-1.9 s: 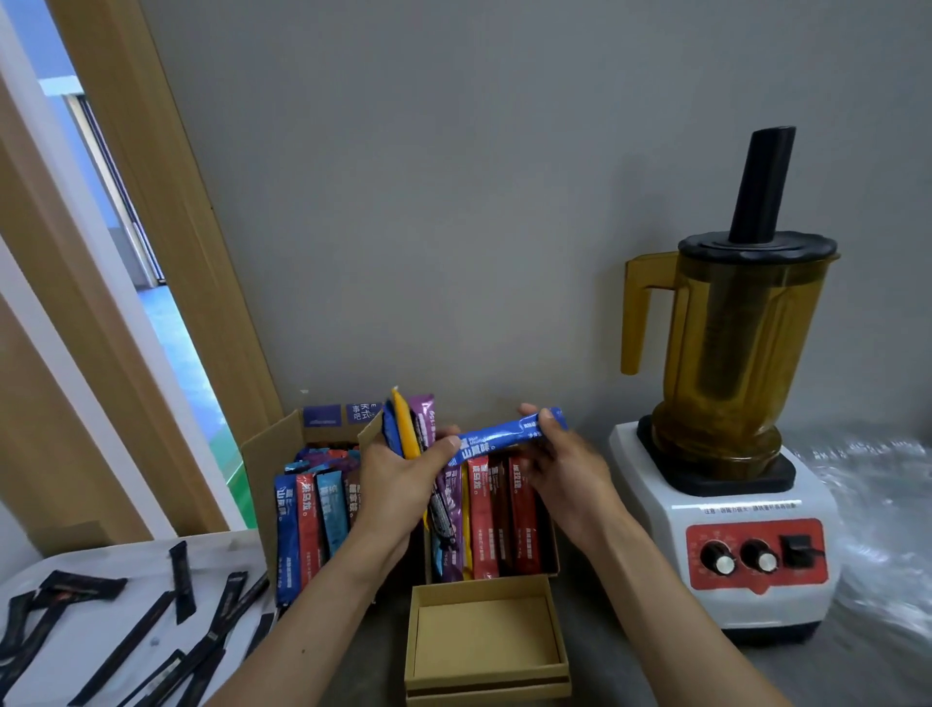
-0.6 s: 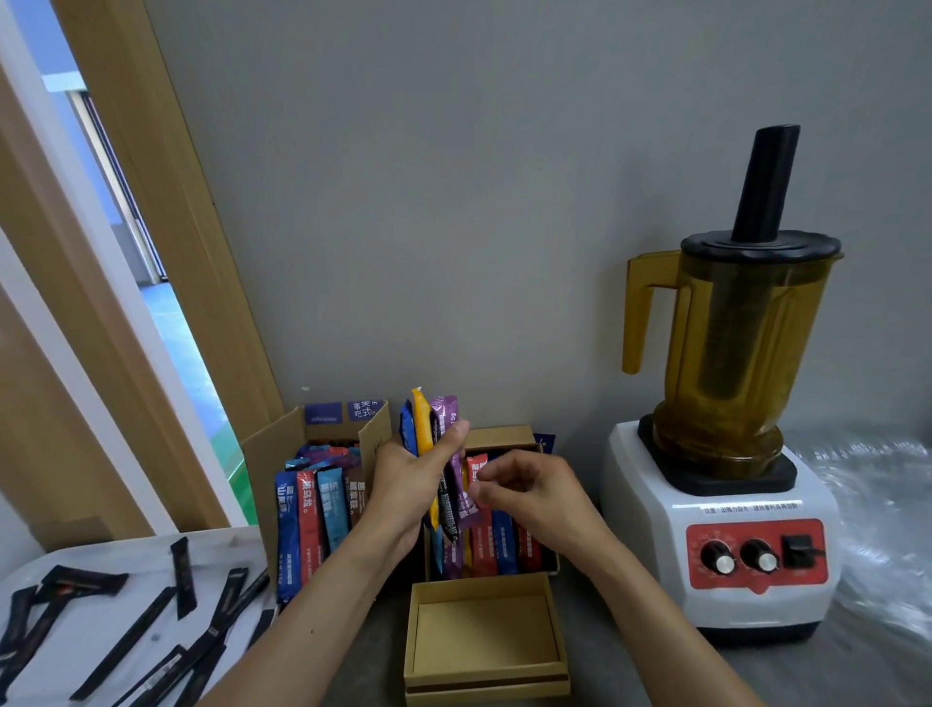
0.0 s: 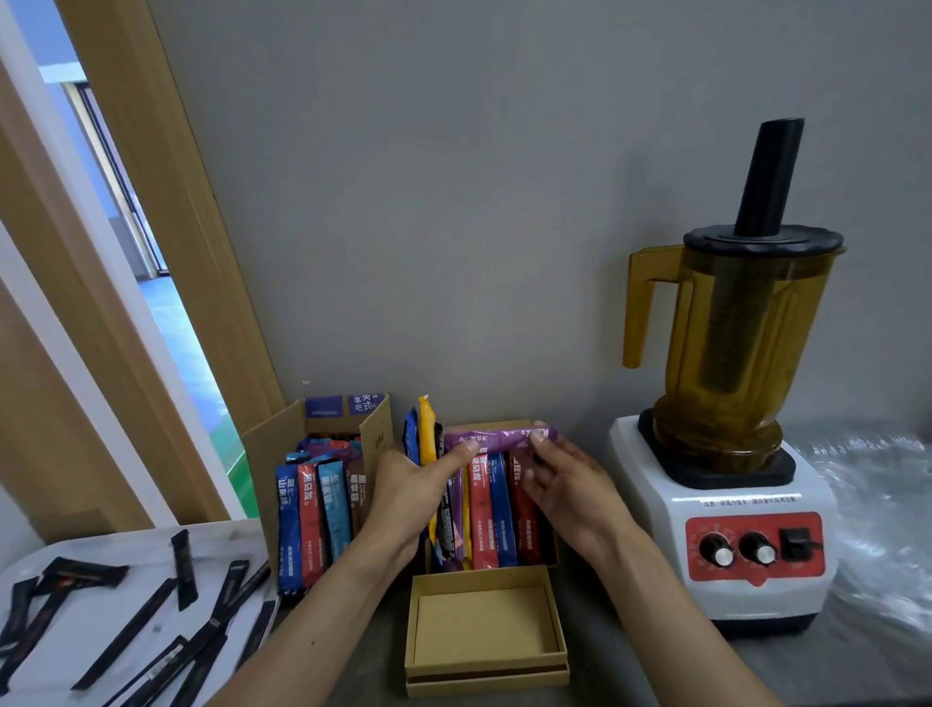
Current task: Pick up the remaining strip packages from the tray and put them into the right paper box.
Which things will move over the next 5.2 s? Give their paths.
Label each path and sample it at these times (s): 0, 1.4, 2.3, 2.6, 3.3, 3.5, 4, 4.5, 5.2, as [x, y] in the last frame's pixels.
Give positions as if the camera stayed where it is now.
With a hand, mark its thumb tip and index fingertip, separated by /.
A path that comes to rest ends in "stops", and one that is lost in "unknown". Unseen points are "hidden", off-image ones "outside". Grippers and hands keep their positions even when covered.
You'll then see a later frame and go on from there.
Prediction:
purple strip package: [498, 439] [532, 464] [499, 431] [490, 473] [488, 526] stops
wide black strip package with white lettering: [440, 466] [431, 489] [438, 484] [429, 477] [462, 451] [473, 440] [480, 440] [490, 463] [516, 495]
yellow strip package: [428, 445] [410, 460] [416, 433] [406, 445] [439, 451] [430, 450] [434, 456] [443, 458] [444, 462]
pink strip package: hidden [443, 544] [441, 531] [440, 526] [457, 521] [436, 512] [451, 514] [448, 530] [461, 522]
blue strip package: [412, 439] [390, 427] [398, 417] [385, 414] [412, 423] [409, 419] [410, 423] [426, 428] [425, 450]
left hand: [473, 446]/[457, 450] [429, 432]/[433, 449] [446, 419]/[438, 429] [430, 414]/[425, 424] [452, 409]/[464, 416] [448, 407]/[449, 414] [456, 416]/[460, 444] [473, 425]/[465, 459] [454, 425]/[456, 437]
right hand: [534, 439]/[524, 429] [552, 414]/[561, 402] [534, 438]/[536, 437] [493, 440]/[510, 409] [479, 490]/[491, 484] [494, 486]/[505, 479] [492, 498]/[507, 490] [502, 471]/[510, 453] [509, 510]/[518, 494]

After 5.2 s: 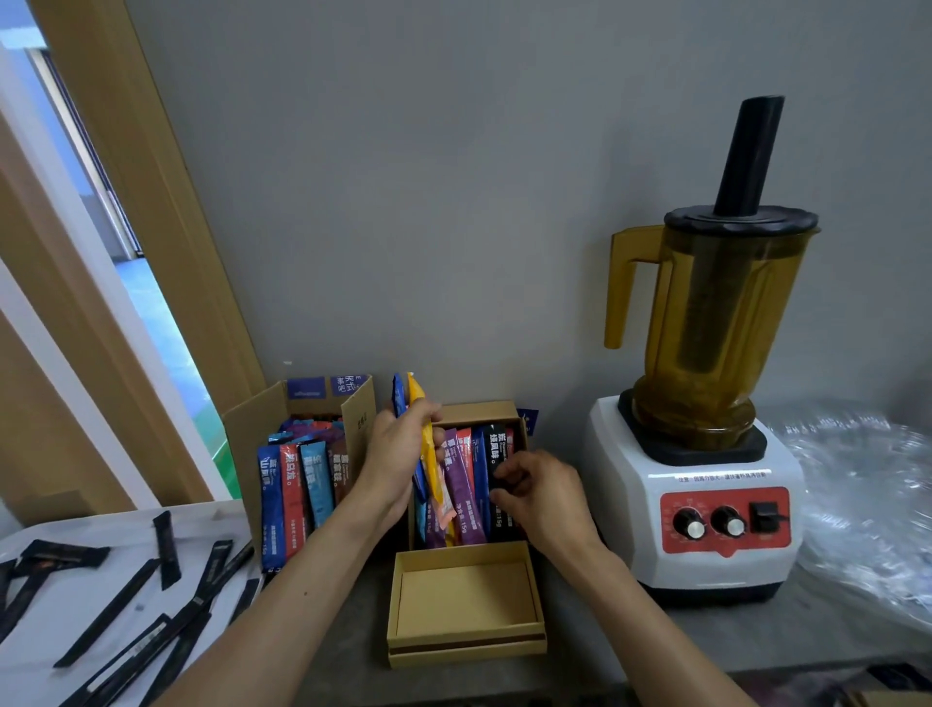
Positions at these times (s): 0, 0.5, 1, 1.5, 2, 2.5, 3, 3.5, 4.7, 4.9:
yellow strip package: [427, 442] [451, 428] [441, 431] [450, 444] [492, 416] [473, 424] [427, 486] hidden [415, 503] [415, 503]
pink strip package: [443, 500] [435, 494] [426, 487] [416, 479] [404, 478] [389, 474] [380, 472] [396, 465] [461, 421] [442, 479]
blue strip package: [408, 430] [431, 433] [425, 429] [404, 410] [397, 416] [379, 418] [374, 421] [378, 424] [395, 445] [394, 445]
left hand: [437, 405]/[439, 417] [461, 409]/[458, 410] [461, 393]/[459, 409] [448, 390]/[437, 417] [447, 413]/[437, 404] [401, 442]/[404, 394] [393, 432]/[392, 398] [403, 425]/[402, 392] [418, 421]/[419, 409] [406, 427]/[419, 405]
right hand: [491, 488]/[500, 473] [456, 472]/[476, 463] [453, 478]/[464, 459] [473, 489]/[473, 477] [527, 410]/[540, 398] [502, 413]/[520, 396] [432, 447]/[443, 429] [439, 463]/[443, 462] [494, 401]/[493, 407] [456, 426]/[461, 432]

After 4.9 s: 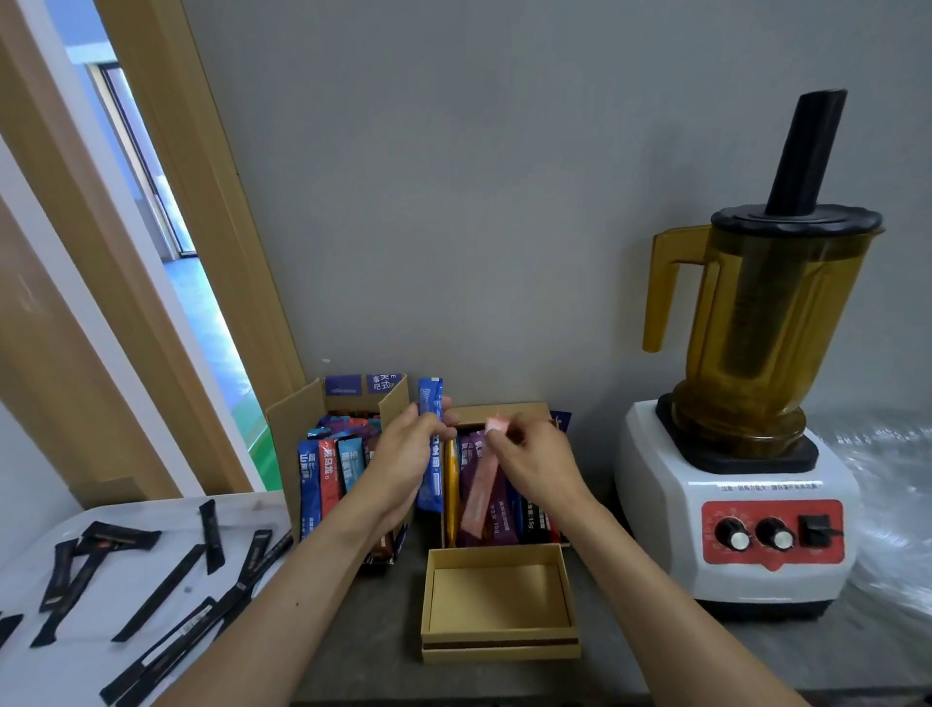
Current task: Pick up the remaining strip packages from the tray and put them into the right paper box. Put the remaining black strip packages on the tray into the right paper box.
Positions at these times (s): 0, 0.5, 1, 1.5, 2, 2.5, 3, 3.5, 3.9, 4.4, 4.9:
pink strip package: [484, 478] [465, 491] [460, 482] stops
blue strip package: [430, 443] [444, 444] [463, 436] [505, 439] [496, 451] [477, 489] stops
bunch of thin black strip packages: hidden hidden hidden hidden hidden hidden hidden outside outside outside [3, 621]
bunch of thin black strip packages: [234, 598] [234, 598] [234, 598] [234, 598] [234, 598] [234, 598] [234, 598] [234, 598] [234, 598] [234, 598] [262, 587]
left hand: [442, 426]/[454, 404] [447, 429]/[429, 396] [460, 422]/[450, 388] [467, 422]/[467, 413] [477, 476]/[488, 457] [476, 496]/[483, 475] [490, 504]/[486, 469] [473, 494]/[473, 461] [163, 555]/[158, 556] outside outside
right hand: [490, 426]/[494, 432] [469, 473]/[469, 458] [464, 490]/[481, 483] [535, 441]/[522, 448] [515, 418]/[513, 420] [486, 483]/[488, 455] [507, 498]/[511, 472] [493, 457]/[504, 443] [260, 540]/[282, 535] [259, 612]/[264, 601] [245, 591]/[256, 566]

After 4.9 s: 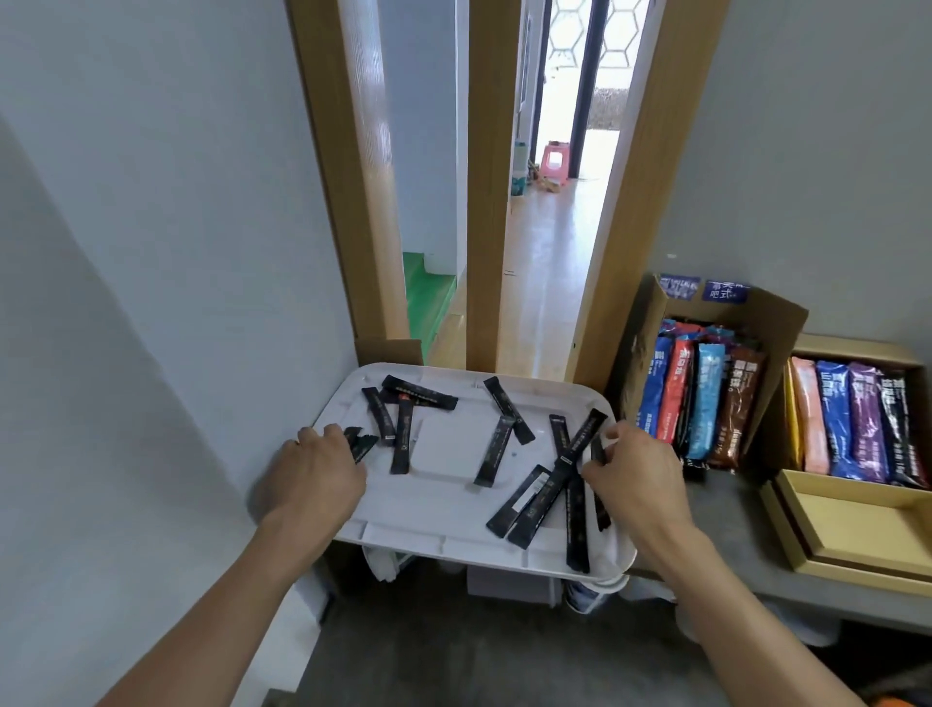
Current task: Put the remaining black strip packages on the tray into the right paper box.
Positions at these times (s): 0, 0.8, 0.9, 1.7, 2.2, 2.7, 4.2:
bunch of thin black strip packages: [354, 445] [426, 393] [427, 394] [406, 363] [364, 397] [362, 432] [520, 405]
bunch of thin black strip packages: [590, 466] [542, 401] [535, 392] [513, 374] [502, 408] [565, 423] [644, 430]
left hand: [348, 455]/[326, 444] [414, 402]/[422, 380] [422, 401]/[425, 386] [413, 371]/[402, 378] [369, 430]/[349, 418] [357, 449]/[346, 435] [542, 391]/[543, 369]
right hand: [597, 467]/[604, 447] [534, 408]/[542, 417] [529, 398]/[537, 399] [512, 383]/[524, 386] [492, 422]/[512, 429] [548, 442]/[571, 448] [602, 436]/[615, 412]

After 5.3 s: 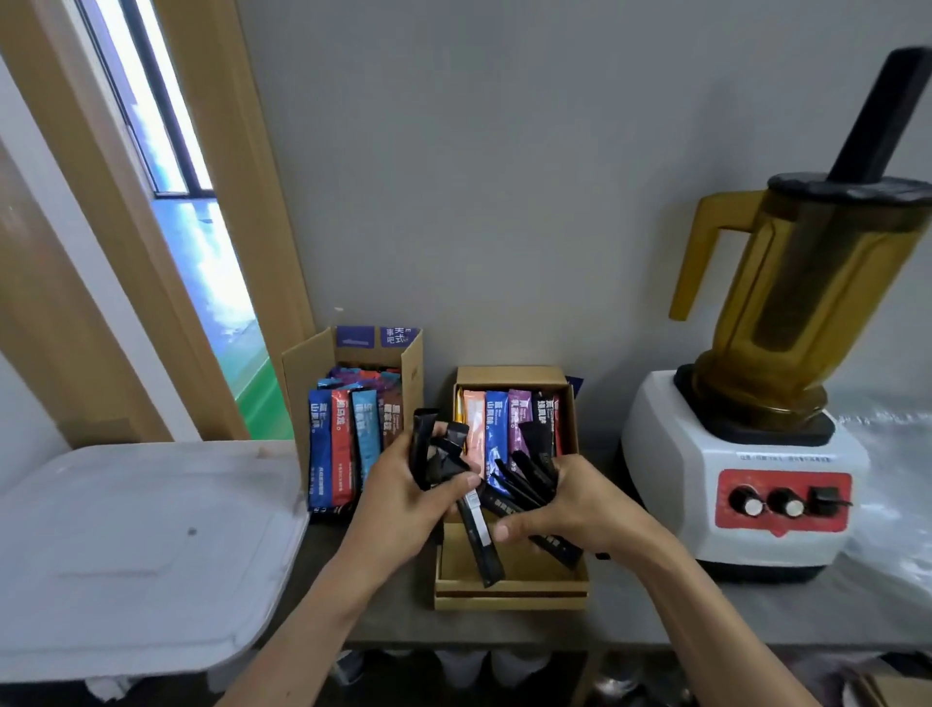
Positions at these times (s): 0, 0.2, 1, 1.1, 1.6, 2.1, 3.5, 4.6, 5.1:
bunch of thin black strip packages: [438, 459] [449, 455] [402, 432] [392, 430] [376, 440] [389, 442] [432, 479] [438, 481] [439, 470]
bunch of thin black strip packages: [534, 488] [535, 469] [528, 484] [522, 493] [549, 480] [551, 463] [580, 459] [583, 461] [574, 463]
thin black strip package: [536, 532] [535, 517] [509, 539] [514, 564] stops
left hand: [474, 473]/[458, 431] [483, 475]/[466, 422] [442, 431]/[434, 421] [432, 428]/[423, 423] [414, 432]/[403, 428] [429, 439]/[417, 424] [455, 507]/[454, 476] [484, 507]/[478, 486] [478, 517]/[472, 493]
right hand: [495, 535]/[498, 473] [493, 518]/[497, 465] [517, 538]/[512, 502] [510, 542]/[504, 506] [517, 515]/[514, 484] [529, 514]/[527, 464] [539, 452]/[542, 454] [547, 452]/[548, 466] [542, 469]/[538, 467]

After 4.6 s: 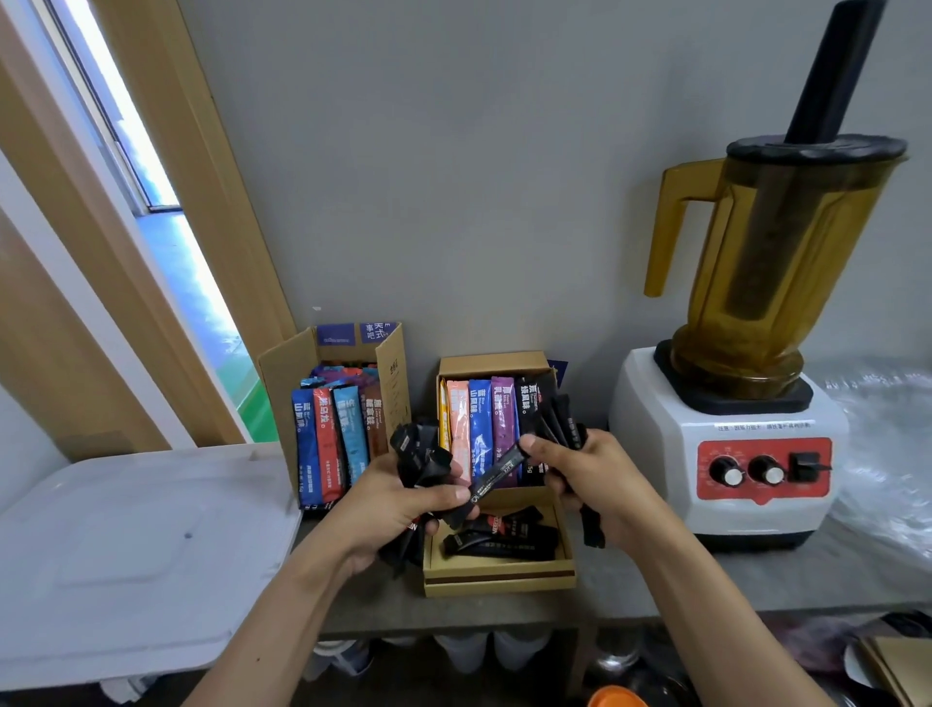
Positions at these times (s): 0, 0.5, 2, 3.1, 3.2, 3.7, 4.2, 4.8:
bunch of thin black strip packages: [418, 471] [420, 460] [412, 456] [414, 460] [417, 456] [461, 459] [442, 452] [431, 451]
bunch of thin black strip packages: [562, 442] [554, 445] [511, 503] [515, 447] [530, 428] [529, 418] [546, 424] [530, 465]
thin black strip package with red mark: hidden hidden hidden hidden hidden [467, 498] [475, 482] [483, 521]
left hand: [464, 494]/[459, 473] [460, 503]/[453, 481] [454, 470]/[449, 473] [465, 481]/[451, 461] [464, 483]/[458, 462] [503, 483]/[499, 450] [473, 474]/[473, 455] [455, 461]/[455, 458]
right hand: [525, 436]/[529, 449] [520, 452]/[519, 451] [504, 554]/[492, 489] [485, 473]/[495, 448] [496, 448]/[505, 434] [502, 434]/[508, 443] [510, 436]/[520, 427] [510, 505]/[515, 483]

